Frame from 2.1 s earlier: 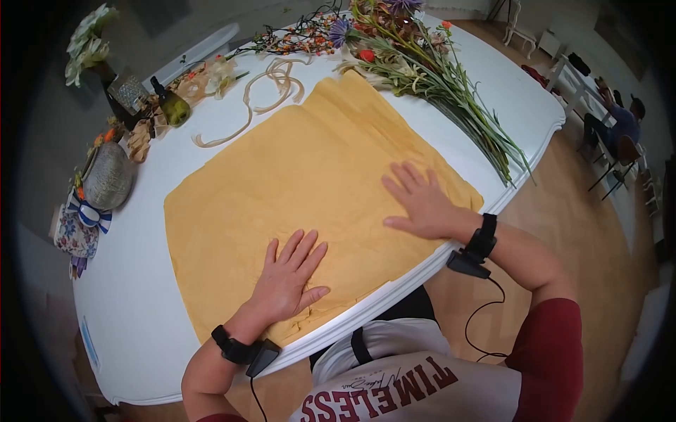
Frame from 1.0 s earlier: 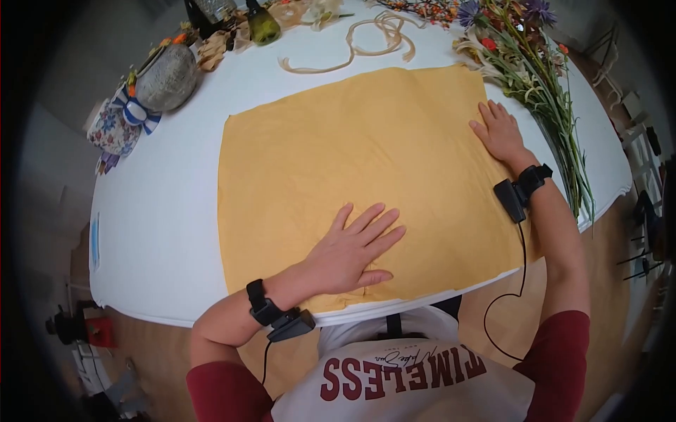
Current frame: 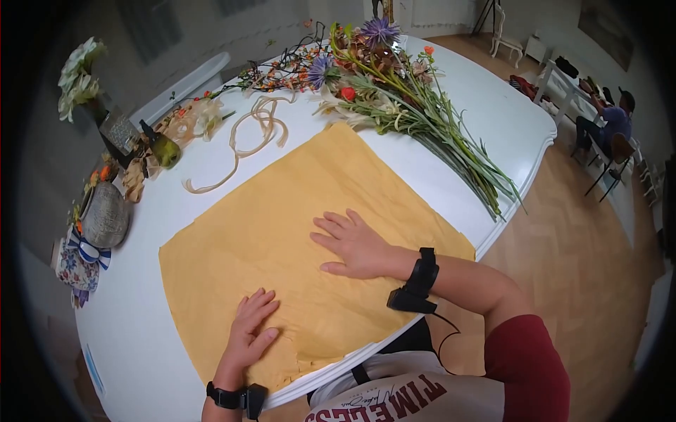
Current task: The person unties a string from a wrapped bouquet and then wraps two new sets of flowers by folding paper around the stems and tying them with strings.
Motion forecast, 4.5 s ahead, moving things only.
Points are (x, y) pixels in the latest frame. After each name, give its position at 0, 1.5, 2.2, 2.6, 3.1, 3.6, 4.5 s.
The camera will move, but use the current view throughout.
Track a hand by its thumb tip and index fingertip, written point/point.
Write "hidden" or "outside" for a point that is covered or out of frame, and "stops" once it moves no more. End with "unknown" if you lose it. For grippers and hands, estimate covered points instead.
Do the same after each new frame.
beige ribbon string: (254, 129) (254, 129) (254, 129) (259, 122) (274, 61) (261, 139) (182, 113)
left hand: (283, 335)/(278, 304) (221, 321)/(229, 310) (259, 139)/(252, 136) (278, 133)/(274, 130) (255, 40)/(256, 35) (239, 162)/(224, 140) (180, 99)/(177, 95)
right hand: (325, 268)/(316, 234) (325, 263)/(315, 243) (328, 261)/(317, 240) (330, 259)/(318, 239) stops

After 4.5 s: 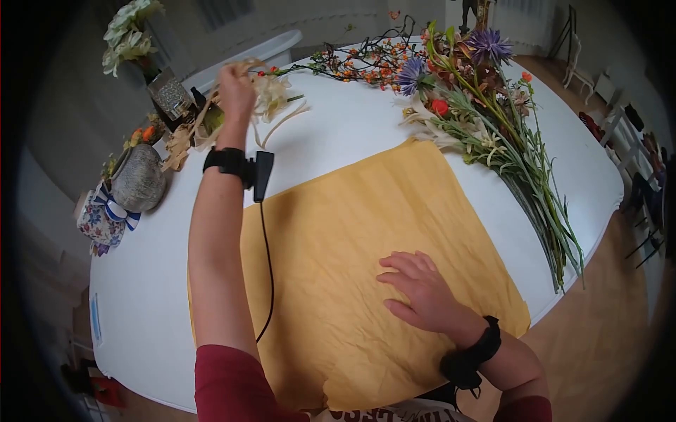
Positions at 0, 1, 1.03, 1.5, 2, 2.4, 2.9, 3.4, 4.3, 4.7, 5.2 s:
beige ribbon string: (241, 90) (341, 135) stops
pink orchid stem: hidden hidden hidden hidden hidden hidden hidden hidden (516, 137) (515, 117) (417, 72)
left hand: (240, 72)/(238, 68) (270, 298)/(266, 298) (268, 314)/(264, 314) (256, 372)/(249, 363) (275, 377)/(278, 355) (322, 367)/(316, 333) (322, 418)/(323, 385) (340, 372)/(350, 341) unknown
right hand: (392, 302)/(384, 280) (391, 305)/(385, 281) (391, 305)/(385, 282) (388, 307)/(381, 280) (332, 359)/(320, 328) (330, 366)/(323, 328) (332, 356)/(327, 319) (333, 381)/(329, 325) (543, 210)/(549, 200) (562, 181)/(560, 177) (461, 226)/(451, 197)

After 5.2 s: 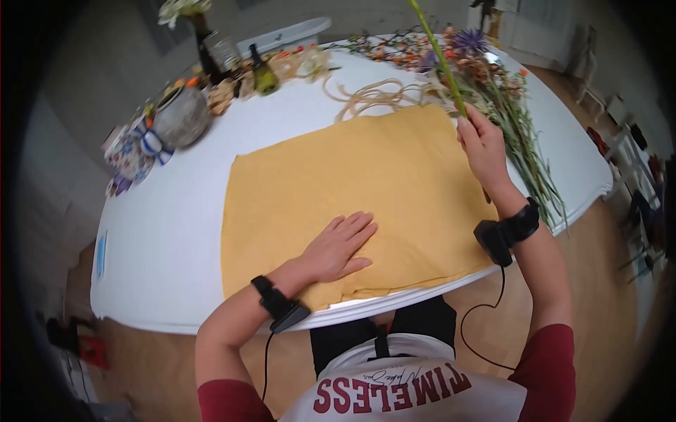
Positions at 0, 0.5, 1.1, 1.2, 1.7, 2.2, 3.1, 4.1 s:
pink orchid stem: (435, 44) (301, 128) (289, 167) (291, 166) (291, 177) (302, 185) stops
pink orchid stem with green buds: hidden hidden hidden hidden hidden (501, 99) (523, 59) (276, 175)
left hand: (367, 261)/(371, 223) (366, 262)/(370, 224) (365, 262)/(371, 229) (361, 258)/(369, 231) (331, 241)/(329, 201) stops
right hand: (459, 123)/(453, 109) (362, 188)/(357, 176) (334, 203)/(325, 190) (338, 203)/(328, 190) (340, 208)/(333, 198) (527, 138)/(527, 136) (539, 111)/(540, 112) (337, 202)/(329, 194)

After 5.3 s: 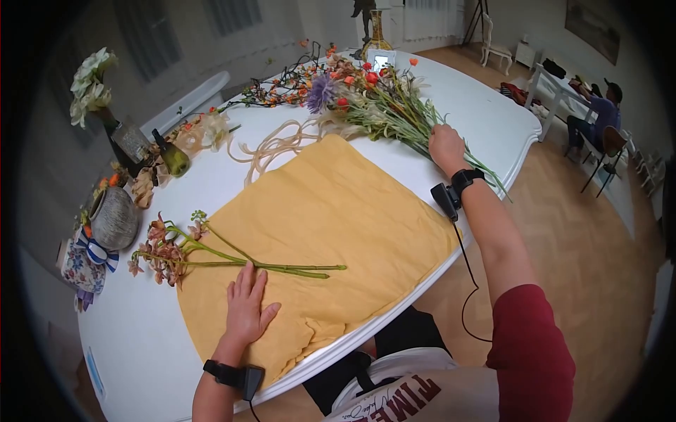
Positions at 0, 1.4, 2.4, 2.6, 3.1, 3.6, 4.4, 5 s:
pale pink orchid stem: (396, 105) (203, 188) (218, 248) (226, 245) stops
brown branch with red blossoms: hidden hidden (400, 100) (400, 100) (411, 104) (426, 32) (222, 220) (226, 242)
right hand: (431, 136)/(435, 136) (266, 218)/(270, 216) (279, 275)/(276, 260) (297, 250)/(293, 239) (450, 140)/(452, 143) (455, 87)/(457, 87) (283, 239)/(286, 242) (287, 263)/(287, 258)

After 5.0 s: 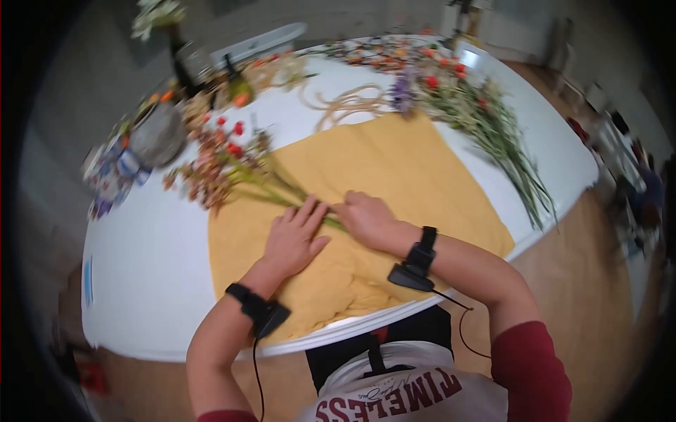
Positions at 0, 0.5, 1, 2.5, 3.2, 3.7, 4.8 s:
brown branch with red blossoms: (283, 179) (298, 171) stops
brown branch with orange-red blossoms: (475, 100) (475, 100) (492, 94) (239, 211) (244, 218) stops
purple flower stem with leaves: (449, 114) (449, 114) (449, 114) (449, 114) (452, 122) (456, 82) (261, 188)
right hand: (341, 219)/(341, 214) (516, 156)/(518, 156) (527, 138)/(527, 142) (305, 232)/(305, 231) (503, 159)/(508, 149) (506, 134)/(513, 138) (313, 211)/(312, 179)

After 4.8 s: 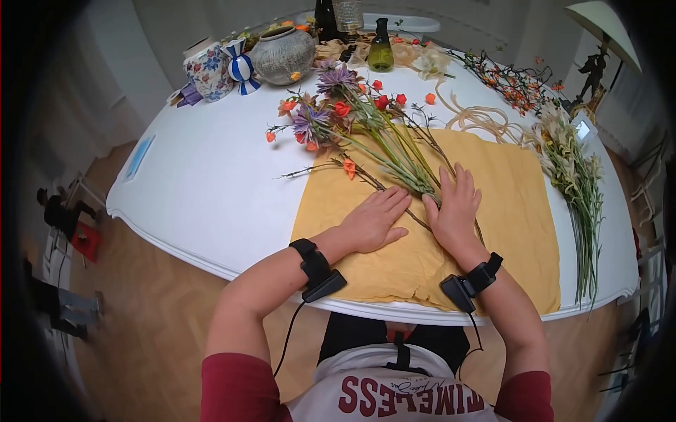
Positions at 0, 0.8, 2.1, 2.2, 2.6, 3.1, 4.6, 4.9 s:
left hand: (402, 232)/(406, 196) (428, 211)/(447, 183) (432, 225)/(452, 201) (433, 227)/(452, 202) (435, 223)/(450, 199) (437, 220)/(450, 208) (444, 223)/(449, 202) (444, 224)/(449, 202)
right hand: (433, 197)/(447, 169) (432, 211)/(447, 188) (454, 206)/(456, 189) (469, 211)/(464, 202) (470, 232)/(466, 222) (468, 232)/(468, 219) (525, 211)/(530, 205) (540, 207)/(546, 201)

